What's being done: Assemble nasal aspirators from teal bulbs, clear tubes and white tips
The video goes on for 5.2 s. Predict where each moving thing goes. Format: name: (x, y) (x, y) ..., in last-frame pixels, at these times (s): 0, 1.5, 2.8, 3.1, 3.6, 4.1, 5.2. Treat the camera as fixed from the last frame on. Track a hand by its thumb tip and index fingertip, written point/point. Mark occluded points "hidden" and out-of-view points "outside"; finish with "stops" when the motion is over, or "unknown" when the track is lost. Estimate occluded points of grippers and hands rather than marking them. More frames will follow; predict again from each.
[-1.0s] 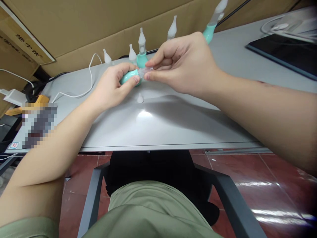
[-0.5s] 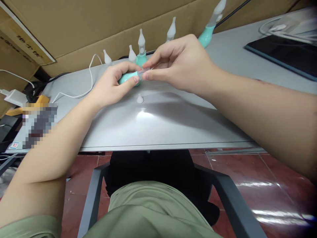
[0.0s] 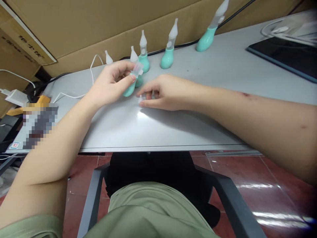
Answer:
teal bulb: (130, 89) hidden (161, 73) (163, 71) stops
clear tube: (137, 70) (141, 80) (162, 58) stops
white tip: (142, 100) (146, 79) (162, 46) (167, 43) stops
teal bulb: hidden hidden (116, 80) (116, 80) (116, 81) (122, 88) (143, 94)
clear tube: hidden (112, 68) (112, 68) (112, 68) (112, 68) (120, 71) (134, 77)
white tip: (108, 58) (108, 58) (108, 58) (108, 58) (109, 60) (118, 56) (126, 68)
left hand: (142, 75)/(138, 75) (145, 82)/(137, 95) (102, 38)/(100, 53) (99, 45)/(81, 54) (122, 68)/(109, 62) (129, 77)/(121, 65) (147, 74)/(132, 76)
right hand: (140, 104)/(138, 102) (137, 85)/(145, 79) (157, 60)/(164, 63) (161, 58)/(166, 64) (157, 99)/(172, 89) (140, 87)/(158, 85) (134, 106)/(141, 100)

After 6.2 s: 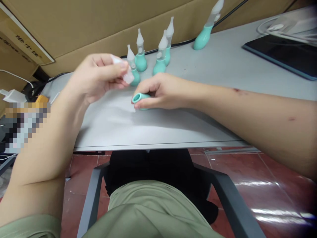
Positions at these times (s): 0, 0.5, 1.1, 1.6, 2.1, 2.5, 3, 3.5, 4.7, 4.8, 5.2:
teal bulb: (141, 100) (128, 110) (123, 113) stops
clear tube: (128, 77) (119, 80) (126, 87) (129, 88) (126, 92) (117, 91) (113, 83) (118, 81) (117, 87) (120, 91) (122, 100)
white tip: (118, 61) (115, 67) (124, 77) (132, 80) (131, 84) (123, 94) (116, 103) stops
left hand: (137, 70)/(125, 75) (133, 84)/(124, 75) (138, 95)/(135, 75) (135, 96)/(130, 89) (128, 101)/(124, 88) (125, 104)/(121, 94) (127, 95)/(114, 83) (131, 89)/(118, 81) (125, 100)/(120, 88) (127, 104)/(123, 93) (126, 105)/(122, 104)
right hand: (127, 109)/(143, 105) (120, 117)/(122, 108) (117, 85)/(133, 71) (123, 87)/(130, 81) (122, 88)/(132, 85) (125, 89)/(126, 87) (120, 84)/(128, 80) (111, 84)/(125, 80) (122, 92)/(133, 88) (130, 99)/(134, 98) (140, 105)/(138, 106)

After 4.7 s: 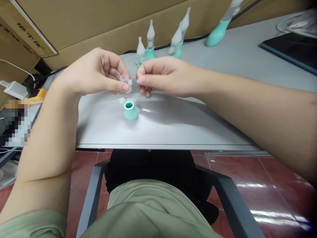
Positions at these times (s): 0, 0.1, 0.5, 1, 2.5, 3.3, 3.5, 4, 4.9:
clear tube: (126, 82) (128, 86) (129, 97) (132, 102) stops
white tip: (122, 100) (122, 100) (122, 100) (122, 100) (135, 67) (135, 72) (134, 72) (135, 68) (135, 70)
left hand: (133, 97)/(127, 84) (135, 101)/(130, 90) (132, 102)/(128, 101) (120, 106)/(125, 98) (145, 82)/(139, 66) (147, 88)/(137, 74) (145, 86)/(137, 74) (144, 84)/(135, 72) (147, 84)/(135, 72)
right hand: (130, 88)/(141, 85) (136, 96)/(141, 95) (147, 103)/(145, 103) (143, 94)/(139, 92) (133, 68)/(135, 69) (127, 81)/(140, 73) (126, 83)/(140, 71) (126, 78)/(137, 71) (130, 81)/(140, 71)

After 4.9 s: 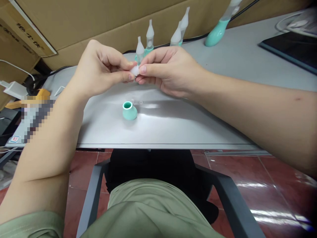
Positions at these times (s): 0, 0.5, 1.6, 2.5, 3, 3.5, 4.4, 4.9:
white tip: (135, 70) (134, 67) (134, 77) (127, 90) stops
teal bulb: (141, 72) (141, 72) (141, 72) (141, 72) (141, 72) (141, 72) (145, 74) (153, 71)
clear tube: (141, 59) (141, 59) (141, 59) (141, 59) (141, 59) (141, 59) (151, 56) (167, 56)
white tip: (140, 47) (140, 47) (140, 47) (140, 47) (140, 47) (140, 47) (160, 36) (186, 37)
left hand: (147, 83)/(135, 72) (149, 74)/(134, 72) (134, 82)/(135, 81) (124, 93)/(126, 93) (127, 93)/(127, 93) (134, 79)/(132, 61) (152, 65)/(149, 64) unknown
right hand: (130, 80)/(140, 70) (128, 70)/(137, 61) (132, 72)/(133, 71) (142, 93)/(141, 93) (140, 94)/(136, 96) (150, 57)/(160, 41) (144, 57)/(155, 57) (152, 53)/(165, 57)

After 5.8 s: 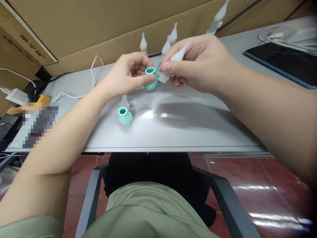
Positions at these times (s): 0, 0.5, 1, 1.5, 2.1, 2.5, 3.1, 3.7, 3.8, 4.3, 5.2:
teal bulb: (151, 79) (152, 89) stops
clear tube: (164, 75) (157, 80) (153, 79) (154, 85) (144, 80) (147, 81) stops
white tip: (179, 55) (166, 66) (161, 70) (158, 78) (154, 112) stops
left hand: (152, 80)/(150, 74) (151, 72)/(157, 59) (159, 87)/(156, 82) (164, 93)/(153, 86) (154, 88)/(145, 80) (167, 90)/(149, 82) (164, 87)/(147, 82) (152, 84)/(148, 80) (153, 83)/(147, 80) (152, 86)/(148, 81) (162, 88)/(149, 81)
right hand: (152, 69)/(164, 67) (144, 66)/(159, 71) (144, 81)/(157, 73) (148, 74)/(157, 76) (152, 116)/(151, 110) (142, 77)/(155, 81) (145, 79)/(154, 82) (147, 78)/(154, 82) (146, 77)/(152, 80) (141, 85)/(153, 84) (143, 80)/(153, 77)

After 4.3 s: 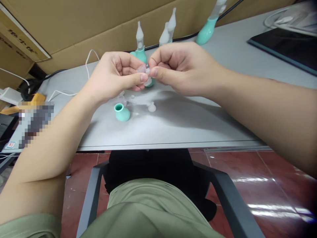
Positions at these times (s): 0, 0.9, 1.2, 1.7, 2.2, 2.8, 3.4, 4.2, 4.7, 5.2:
clear tube: (144, 73) (144, 73) (145, 73) (144, 77) (146, 89) stops
white tip: (152, 107) (152, 107) (152, 107) (152, 107) (152, 107) (151, 105) (153, 77) (147, 65) (149, 68) (144, 63)
left hand: (149, 79)/(145, 75) (159, 81)/(146, 74) (161, 83)/(147, 74) (158, 86)/(146, 79) (155, 95)/(146, 89) (147, 86)/(145, 69) (149, 97)/(158, 72) (147, 78)/(146, 72) (153, 78)/(150, 78) (158, 70)/(154, 72)
right hand: (137, 79)/(150, 78) (138, 73)/(149, 70) (141, 78)/(152, 70) (154, 76)/(160, 72) (161, 95)/(157, 92) (150, 104)/(148, 104) (140, 81)/(147, 80) (140, 67)/(149, 66) (140, 75)/(154, 66) (142, 66)/(147, 66)

